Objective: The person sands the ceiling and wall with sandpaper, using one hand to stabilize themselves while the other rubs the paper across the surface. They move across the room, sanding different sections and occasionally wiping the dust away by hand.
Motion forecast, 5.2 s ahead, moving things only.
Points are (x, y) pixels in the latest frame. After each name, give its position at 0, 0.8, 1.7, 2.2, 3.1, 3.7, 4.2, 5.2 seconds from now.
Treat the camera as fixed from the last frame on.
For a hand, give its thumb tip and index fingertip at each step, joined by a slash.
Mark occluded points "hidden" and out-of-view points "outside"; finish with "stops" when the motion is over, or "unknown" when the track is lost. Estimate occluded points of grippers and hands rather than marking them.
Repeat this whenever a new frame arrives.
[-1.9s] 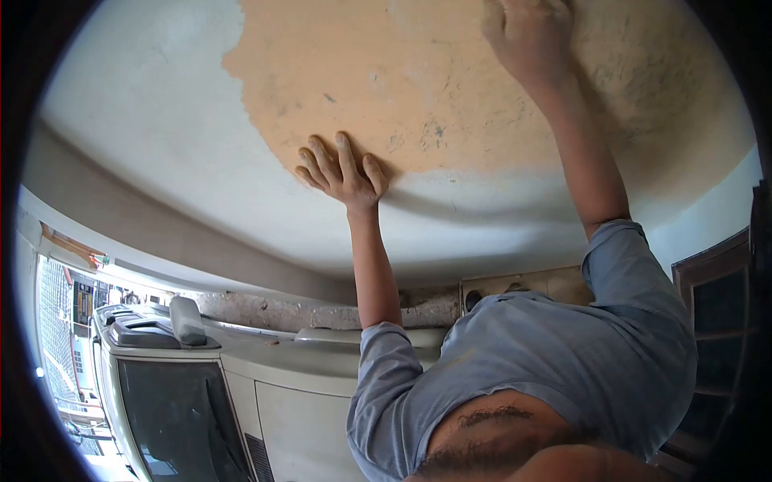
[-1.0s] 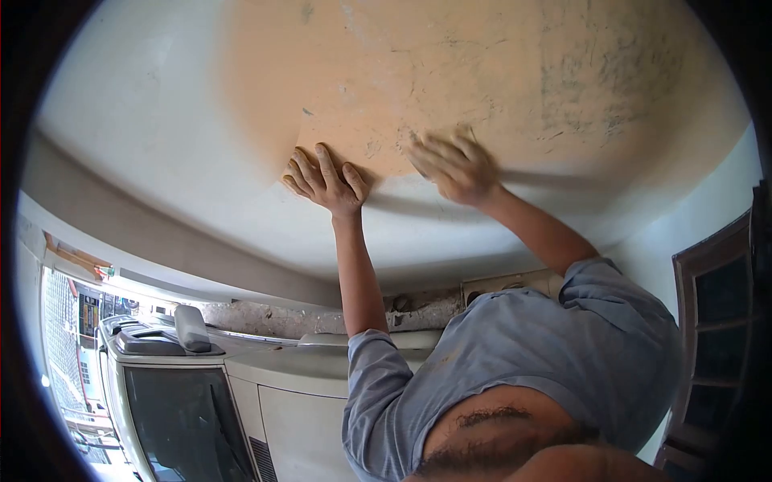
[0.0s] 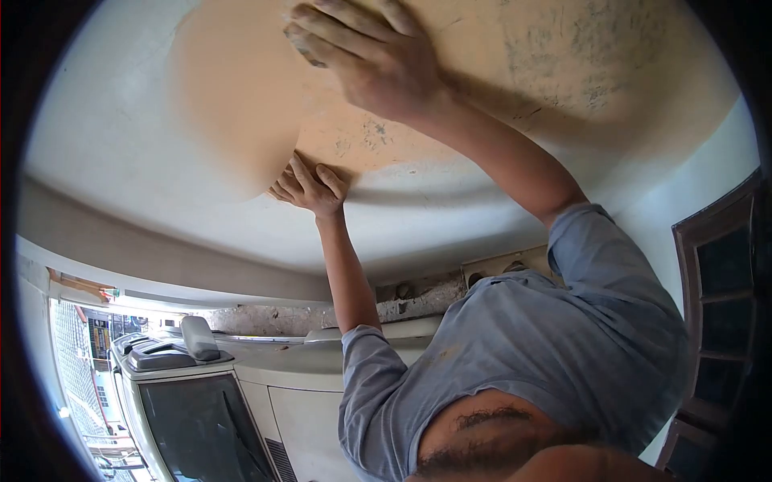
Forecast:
folded yellow sandpaper: (338, 29) (428, 145) (348, 68) (447, 143) (514, 21) (524, 132) (519, 100) (582, 56)
right hand: (334, 69)/(307, 43) (413, 148)/(392, 140) (344, 94)/(313, 82) (439, 147)/(422, 140) (504, 40)/(483, 11) (514, 148)/(498, 134) (503, 110)/(486, 93) (558, 59)/(554, 42)

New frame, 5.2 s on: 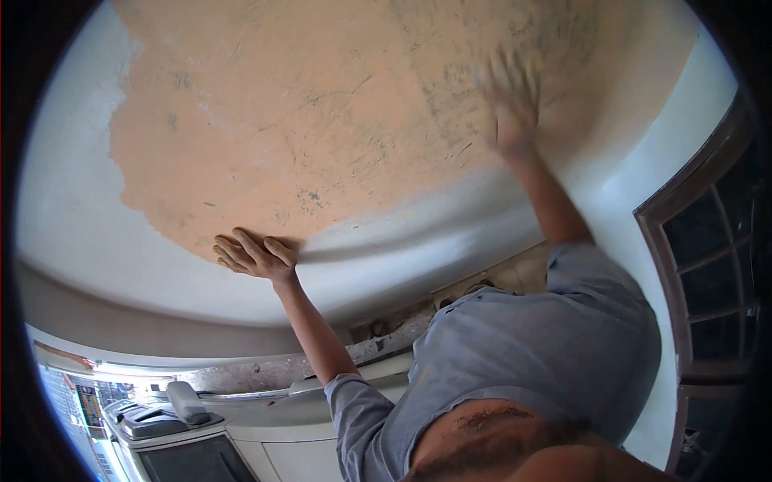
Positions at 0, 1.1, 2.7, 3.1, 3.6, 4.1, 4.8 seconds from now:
folded yellow sandpaper: (507, 82) (629, 11) (602, 18) (555, 121) (558, 63) (529, 39) (454, 51)
right hand: (482, 90)/(477, 72) (626, 17)/(626, 12) (595, 18)/(600, 1) (543, 120)/(549, 96) (541, 73)/(535, 53) (512, 47)/(502, 28) (425, 66)/(410, 35)

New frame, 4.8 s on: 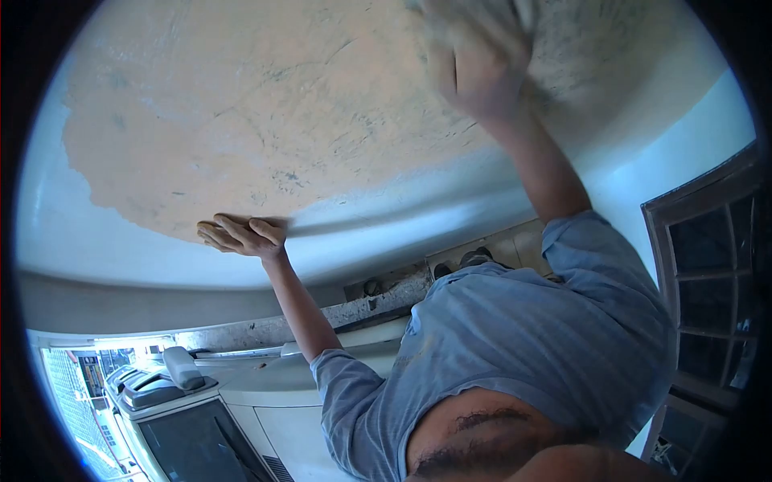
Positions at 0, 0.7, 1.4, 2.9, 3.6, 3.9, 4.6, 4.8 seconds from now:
folded yellow sandpaper: (464, 14) (351, 98) (345, 240) (552, 227) (545, 231) (525, 240) stops
left hand: (253, 221)/(213, 215) (252, 220)/(213, 215) (226, 229)/(190, 235) (560, 143)/(572, 116) (483, 15)/outside (474, 32)/outside (479, 57)/(456, 2) (549, 156)/(567, 120)
right hand: (425, 31)/outside (337, 123)/(310, 110) (350, 256)/(335, 249) (547, 214)/(549, 227) (541, 216)/(537, 229) (524, 228)/(520, 235) stops

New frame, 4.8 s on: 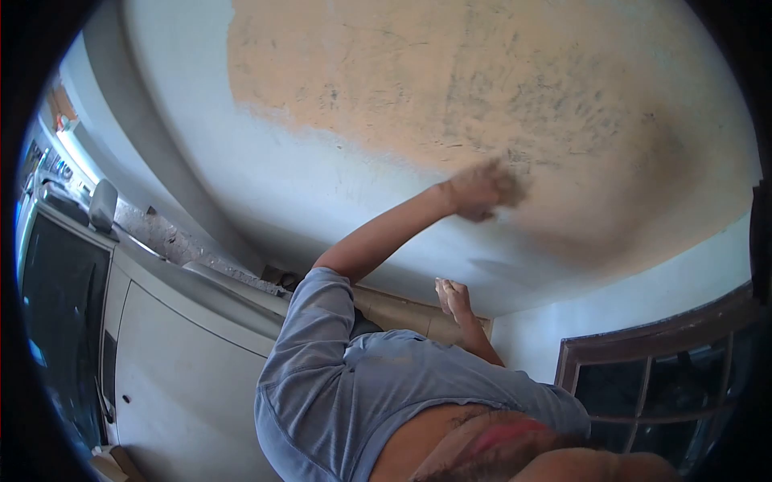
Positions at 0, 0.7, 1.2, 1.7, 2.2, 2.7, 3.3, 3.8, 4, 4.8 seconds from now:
folded yellow sandpaper: (443, 292) (472, 313) (492, 320) (555, 288) (642, 213) hidden hidden hidden hidden (490, 172)
left hand: (498, 200)/(524, 181) (616, 233)/(626, 216) (602, 238)/(612, 230) (539, 220)/(553, 208) (416, 218)/(420, 208) (374, 128)/(354, 91) (393, 85)/(366, 45) unknown
right hand: (447, 279)/(438, 284) (477, 304)/(468, 309) (497, 314)/(488, 315) (557, 287)/(558, 280) (623, 207)/(633, 198) (680, 147)/(695, 139) (672, 125)/(687, 113) unknown

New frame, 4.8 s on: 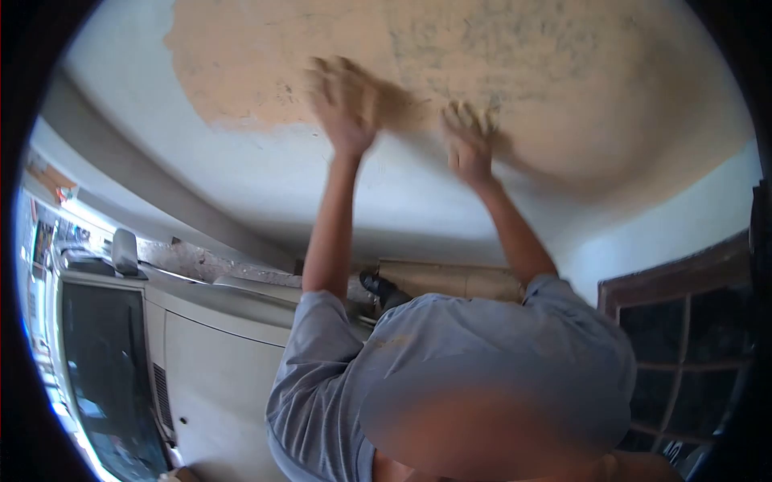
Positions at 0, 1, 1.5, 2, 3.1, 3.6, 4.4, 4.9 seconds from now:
folded yellow sandpaper: (469, 120) (452, 27) (456, 105) (405, 128) (363, 110) (280, 79) (160, 56) (239, 40)
left hand: (377, 96)/(346, 64) (454, 33)/(466, 11) (453, 95)/(458, 77) (402, 123)/(405, 106) (366, 103)/(359, 86) (258, 117)/(255, 99) (181, 58)/(174, 47) (249, 46)/(238, 33)
right hand: (454, 131)/(441, 110) (604, 131)/(619, 116) (605, 133)/(620, 118) (597, 129)/(619, 117) (563, 124)/(589, 117) stops

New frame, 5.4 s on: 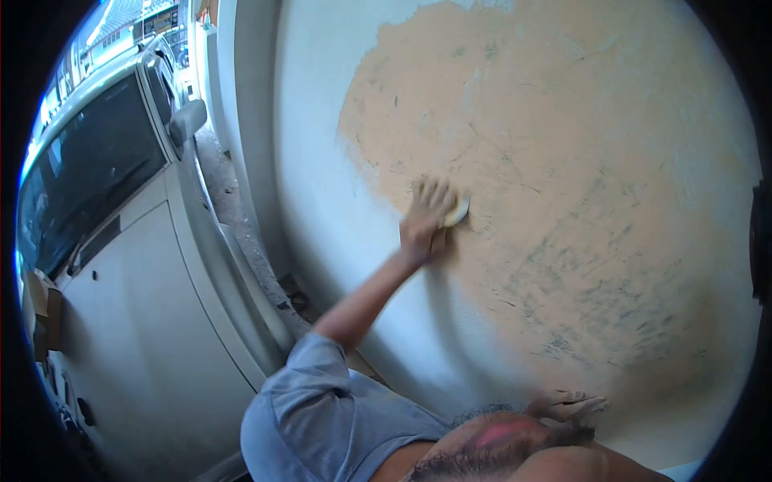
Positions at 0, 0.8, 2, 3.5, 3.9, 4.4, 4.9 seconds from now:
folded yellow sandpaper: (446, 206) (511, 103) (560, 223) (454, 216) (473, 86) (408, 88) (363, 95)
left hand: (445, 200)/(455, 179) (512, 128)/(521, 103) (558, 240)/(575, 216) (454, 222)/(463, 206) (457, 108)/(469, 85) (406, 66)/(414, 52) (361, 106)/(366, 97)
right hand: (584, 394)/(606, 396) (583, 396)/(605, 396) (581, 393)/(604, 395) (585, 388)/(616, 386) (582, 385)/(616, 379) stops

